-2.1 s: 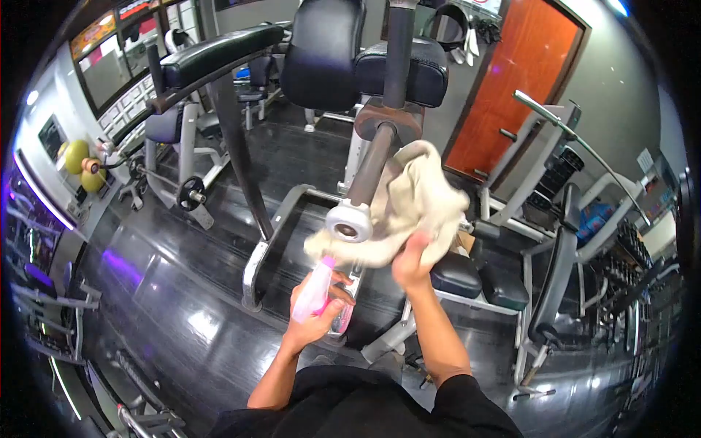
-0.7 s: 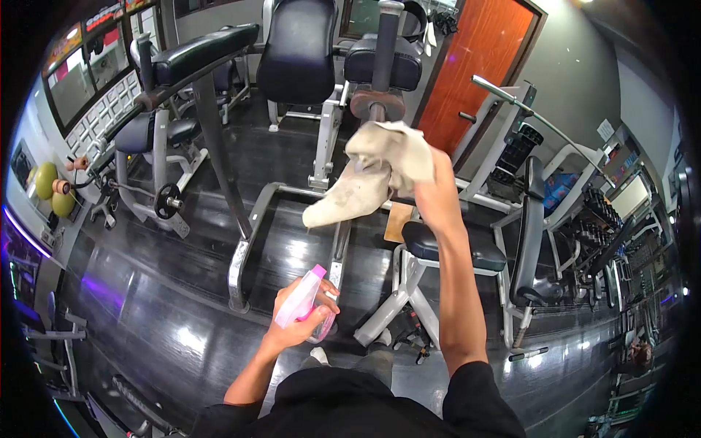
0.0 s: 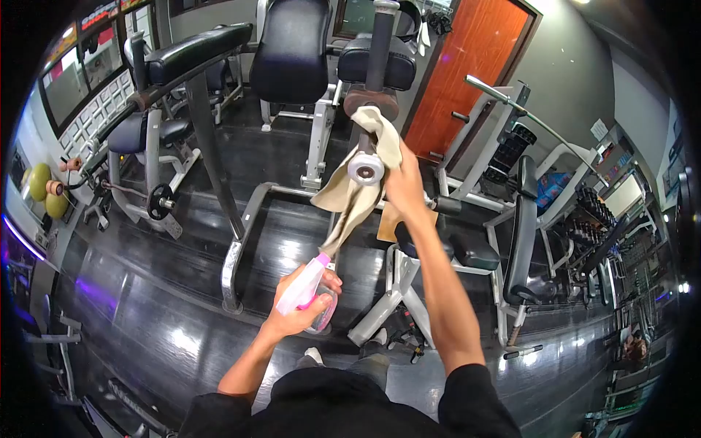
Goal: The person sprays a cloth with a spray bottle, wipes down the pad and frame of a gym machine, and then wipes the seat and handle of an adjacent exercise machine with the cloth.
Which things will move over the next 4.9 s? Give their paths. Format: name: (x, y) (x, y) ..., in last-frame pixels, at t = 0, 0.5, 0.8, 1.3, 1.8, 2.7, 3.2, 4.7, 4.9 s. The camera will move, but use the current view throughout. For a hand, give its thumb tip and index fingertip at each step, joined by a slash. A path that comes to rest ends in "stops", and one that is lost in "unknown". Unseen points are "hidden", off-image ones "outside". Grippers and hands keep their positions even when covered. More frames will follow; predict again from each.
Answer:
pink and clear spray bottle: (311, 292) (310, 298) (311, 305) (307, 312) (311, 324) (454, 351) (467, 364) (436, 377) (427, 372)
beige cleaning cloth: (361, 181) (373, 158) (357, 171) (363, 215) (470, 254) (474, 330) (477, 339) (437, 368) (425, 363)
left hand: (331, 297)/(331, 277) (330, 301)/(328, 285) (331, 306)/(328, 290) (327, 314)/(323, 297) (332, 324)/(327, 310) (465, 353)/(465, 343) (476, 365)/(475, 356) (441, 375)/(436, 374) (432, 370)/(427, 369)
right hand: (385, 154)/(380, 125) (365, 167)/(344, 139) (366, 183)/(335, 154) (357, 232)/(358, 194) (507, 260)/(497, 243) (475, 329)/(469, 315) (476, 338)/(469, 332) (444, 368)/(431, 359) (426, 353)/(420, 355)

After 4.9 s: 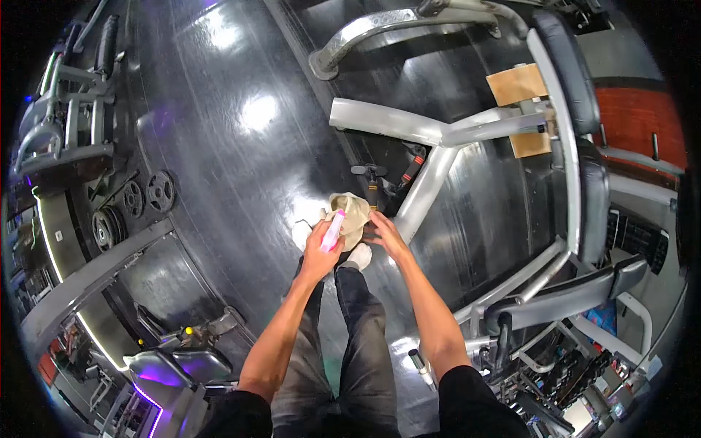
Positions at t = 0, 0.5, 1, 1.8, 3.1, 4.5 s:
pink and clear spray bottle: (333, 232) (331, 239) (334, 249) (434, 388) (608, 103) (649, 141)
beige cleaning cloth: (349, 217) (342, 221) (342, 224) (515, 321) (625, 127) (654, 153)
black push-up handle with yellow stripes: (372, 195) (375, 198) (363, 210) (537, 214) (570, 154) (586, 149)
left hand: (342, 240)/(340, 228) (338, 242)/(336, 234) (342, 251)/(339, 241) (456, 384)/(469, 366) (616, 142)/(613, 114) (649, 168)/(651, 146)
right hand: (373, 213)/(365, 210) (367, 205)/(379, 196) (358, 226)/(365, 219) (566, 254)/(567, 237) (584, 157)/(583, 155) (595, 149)/(592, 154)

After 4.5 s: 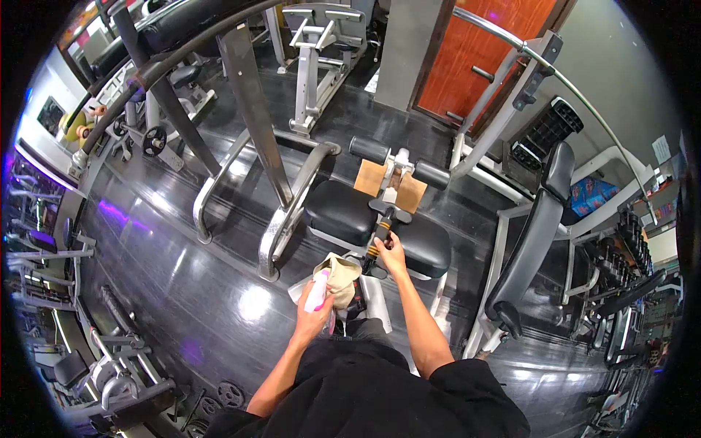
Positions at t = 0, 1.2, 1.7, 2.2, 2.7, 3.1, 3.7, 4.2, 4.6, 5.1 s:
pink and clear spray bottle: (321, 296) (362, 251) (367, 241) (368, 268) (369, 270) (369, 265) (371, 262) stops
beige cleaning cloth: (341, 277) (438, 271) (425, 272) (420, 214) (383, 208) (394, 193) (368, 201) (416, 207) (377, 207) (409, 231)
left hand: (332, 297)/(329, 288) (379, 232)/(375, 234) (383, 225)/(381, 224) (384, 256)/(385, 247) (384, 256)/(382, 254) (383, 255)/(376, 243) (383, 257)/(377, 244) (385, 254)/(383, 249) stops
right hand: (378, 238)/(388, 232) (459, 266)/(450, 260) (446, 268)/(438, 263) (420, 218)/(428, 213) (380, 207)/(384, 202) (393, 196)/(400, 192) (370, 206)/(363, 200) (400, 205)/(404, 201) (379, 213)/(375, 208) (410, 225)/(412, 222)

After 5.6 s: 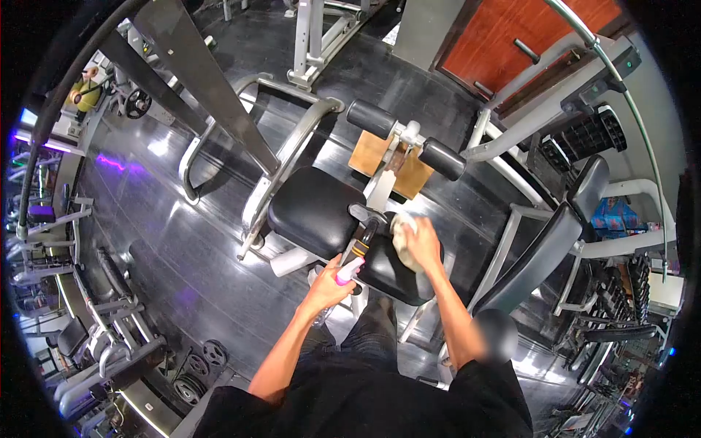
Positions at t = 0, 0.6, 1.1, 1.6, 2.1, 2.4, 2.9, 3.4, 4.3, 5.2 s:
beige cleaning cloth: (405, 239) (385, 213) (360, 221) (355, 210) (392, 241) (381, 252) (398, 226) (388, 212) (407, 231) (361, 210)
left hand: (349, 282)/(348, 261) (353, 284)/(357, 270) (353, 284)/(354, 275) (354, 288)/(356, 273) stops
right hand: (403, 228)/(408, 220) (384, 224)/(385, 213) (358, 225)/(357, 216) (361, 215)/(355, 209) (380, 251)/(379, 239) (372, 244)/(373, 236) (399, 216)/(402, 205) (358, 220)/(357, 214) (408, 213)/(408, 205) (351, 201)/(350, 193)

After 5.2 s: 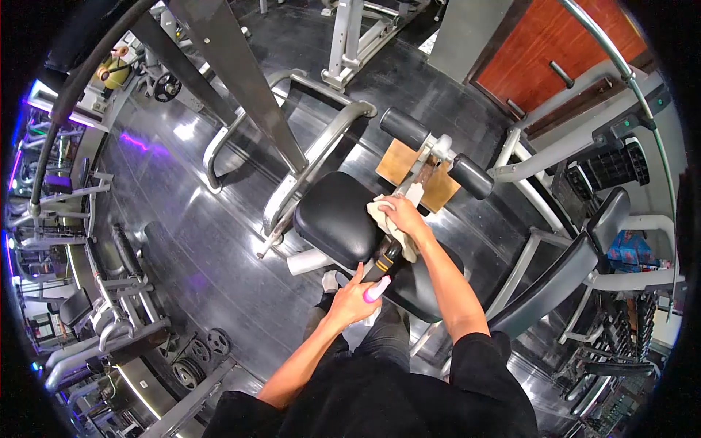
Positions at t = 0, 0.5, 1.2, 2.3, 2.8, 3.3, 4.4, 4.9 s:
pink and clear spray bottle: (367, 299) (367, 299) (366, 299) (363, 299) (348, 299) (319, 317) (288, 325) (289, 323)
beige cleaning cloth: (389, 222) (419, 260) (415, 247) (402, 247) (411, 271) (406, 264) (392, 288) (373, 280)
black push-up handle with yellow stripes: (382, 264) (382, 265) (381, 265) (380, 266) (379, 267) (372, 276) (392, 263) (390, 261)
left hand: (378, 301)/(381, 286) (378, 301)/(381, 285) (377, 301)/(381, 283) (377, 297)/(379, 283) (366, 295)/(369, 271) (330, 309)/(333, 288) (300, 322)/(302, 289) (300, 317)/(305, 290)
right hand: (380, 213)/(379, 204) (426, 262)/(424, 251) (415, 253)/(411, 243) (399, 254)/(400, 240) (436, 252)/(422, 251) (376, 276)/(377, 272) (384, 263)/(387, 267) (383, 256)/(379, 259)

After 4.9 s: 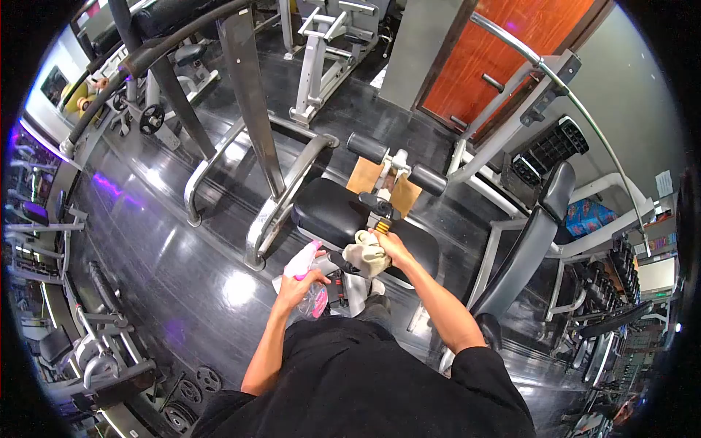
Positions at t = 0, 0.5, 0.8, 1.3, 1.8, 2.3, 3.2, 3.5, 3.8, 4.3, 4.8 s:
pink and clear spray bottle: (308, 279) (314, 283) (316, 285) (318, 286) (343, 273) (358, 263) (364, 274) stops
beige cleaning cloth: (366, 254) (359, 254) (357, 262) (356, 257) (378, 267) (404, 270) (377, 215) (385, 225) (384, 244) (391, 221) (383, 206)
left hand: (318, 270)/(319, 247) (324, 275)/(327, 250) (327, 277)/(328, 251) (327, 278)/(329, 254) (357, 263)/(359, 250) (372, 252)/(371, 251) (374, 264)/(362, 245) (371, 261)/(364, 246) stops
right hand: (371, 230)/(367, 237) (365, 230)/(368, 236) (366, 238)/(370, 240) (364, 235)/(368, 237) (392, 243)/(379, 252) (425, 253)/(409, 256) (373, 215)/(377, 207) (386, 212)/(390, 209) (387, 227)/(388, 227) (393, 229)/(389, 216) (377, 214)/(374, 213)

